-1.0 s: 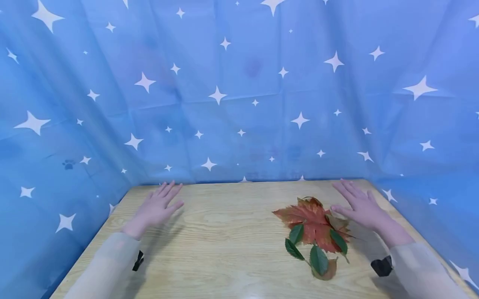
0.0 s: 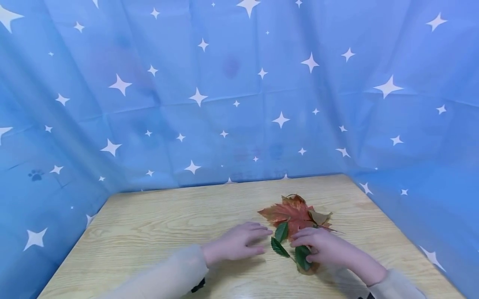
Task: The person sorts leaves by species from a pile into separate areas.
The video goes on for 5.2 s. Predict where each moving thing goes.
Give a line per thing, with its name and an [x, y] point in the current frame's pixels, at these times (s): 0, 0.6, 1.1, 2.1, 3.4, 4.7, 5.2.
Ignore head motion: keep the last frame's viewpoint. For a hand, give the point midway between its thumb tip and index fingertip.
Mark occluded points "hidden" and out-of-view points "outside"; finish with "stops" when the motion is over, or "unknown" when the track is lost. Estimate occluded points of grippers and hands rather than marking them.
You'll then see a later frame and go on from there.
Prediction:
narrow green leaf: [279, 248] [278, 247] [278, 244] [269, 227] [202, 225] [176, 213] [176, 213]
oval green leaf: [302, 257] [304, 258] [305, 256] [292, 237] [270, 242] [261, 252] [260, 250]
left hand: [274, 240] [283, 247] [280, 243] [274, 226] [208, 224] [183, 210] [183, 211]
right hand: [305, 253] [305, 258] [306, 259] [298, 238] [272, 240] [263, 250] [263, 249]

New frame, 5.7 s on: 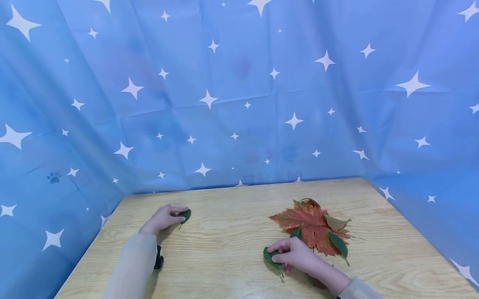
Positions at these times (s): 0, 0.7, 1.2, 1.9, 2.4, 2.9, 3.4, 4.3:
oval green leaf: [272, 258] [270, 252] [256, 225] [236, 212] [224, 204] [212, 206] [203, 209] [201, 215]
right hand: [275, 256] [273, 250] [259, 224] [239, 210] [228, 203] [215, 205] [208, 208] [205, 213]

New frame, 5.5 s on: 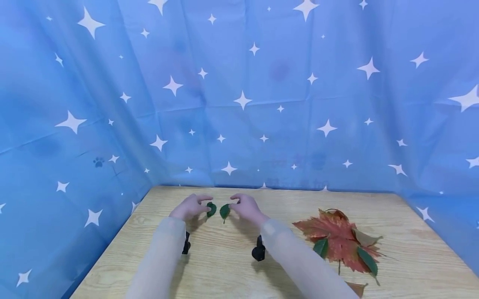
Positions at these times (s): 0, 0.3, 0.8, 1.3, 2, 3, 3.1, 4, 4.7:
small pointed green leaf: [321, 248] [321, 248] [321, 248] [321, 248] [321, 250] [330, 239] [330, 232] [312, 219] [308, 217]
left hand: [217, 204] [227, 196] [280, 206] [326, 238] [333, 249] [337, 238] [336, 234] [321, 220] [317, 221]
right hand: [236, 202] [253, 195] [314, 206] [370, 239] [375, 261] [373, 253] stops

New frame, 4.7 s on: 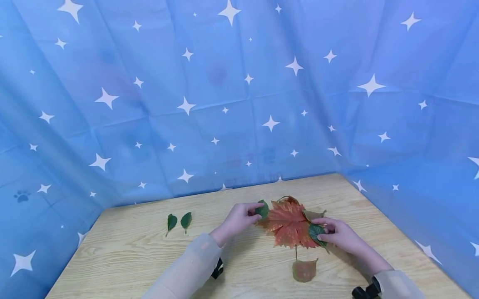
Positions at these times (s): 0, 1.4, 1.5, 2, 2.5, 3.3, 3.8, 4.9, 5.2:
small pointed green leaf: [262, 209] [215, 200] [212, 201] [204, 215] [204, 219] stops
broad green leaf: [318, 235] [317, 237] [317, 237] [317, 236] [317, 235] [291, 211] [258, 203] [222, 215] [219, 217]
left hand: [270, 211] [223, 199] [220, 200] [212, 213] [212, 218] stops
right hand: [320, 229] [320, 232] [319, 232] [320, 232] [320, 231] [294, 208] [262, 200] [226, 212] [224, 213]

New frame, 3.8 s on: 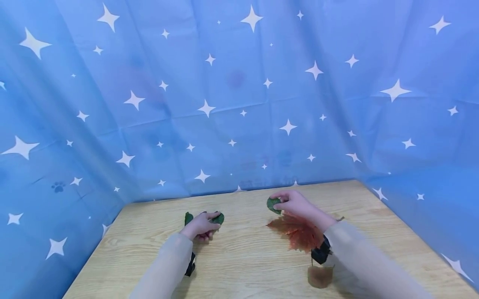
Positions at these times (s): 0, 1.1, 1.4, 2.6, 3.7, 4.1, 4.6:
broad green leaf: [274, 205] [237, 216] stops
left hand: [226, 219] [225, 218] [226, 218] [226, 217] [280, 221] [315, 251] [320, 274]
right hand: [278, 202] [241, 213] [240, 214] [237, 213] [288, 196] [318, 202] [328, 218]

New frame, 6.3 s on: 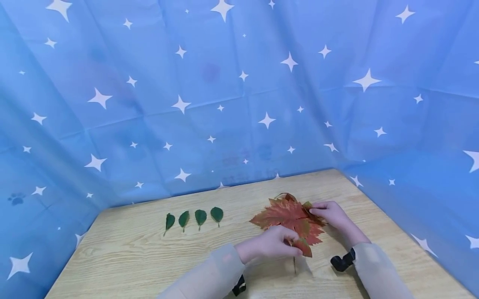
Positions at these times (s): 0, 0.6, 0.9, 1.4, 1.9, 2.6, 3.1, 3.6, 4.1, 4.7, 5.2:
round orange-brown leaf: [302, 248] [285, 233] [276, 230] [268, 232] [259, 230] [232, 226] [192, 223] [154, 234] [128, 249] stops
olive-brown leaf: [310, 209] [310, 207] [308, 203] [300, 206] [292, 215] [292, 217] [291, 217] [289, 217] [288, 216] [288, 215] [289, 211]
left hand: [300, 250] [291, 235] [284, 231] [274, 233] [267, 232] [241, 225] [200, 223] [163, 233] [136, 248] stops
right hand: [316, 210] [317, 204] [317, 199] [308, 199] [297, 208] [294, 212] [292, 214] [293, 214] [292, 214] [292, 213] [294, 207]

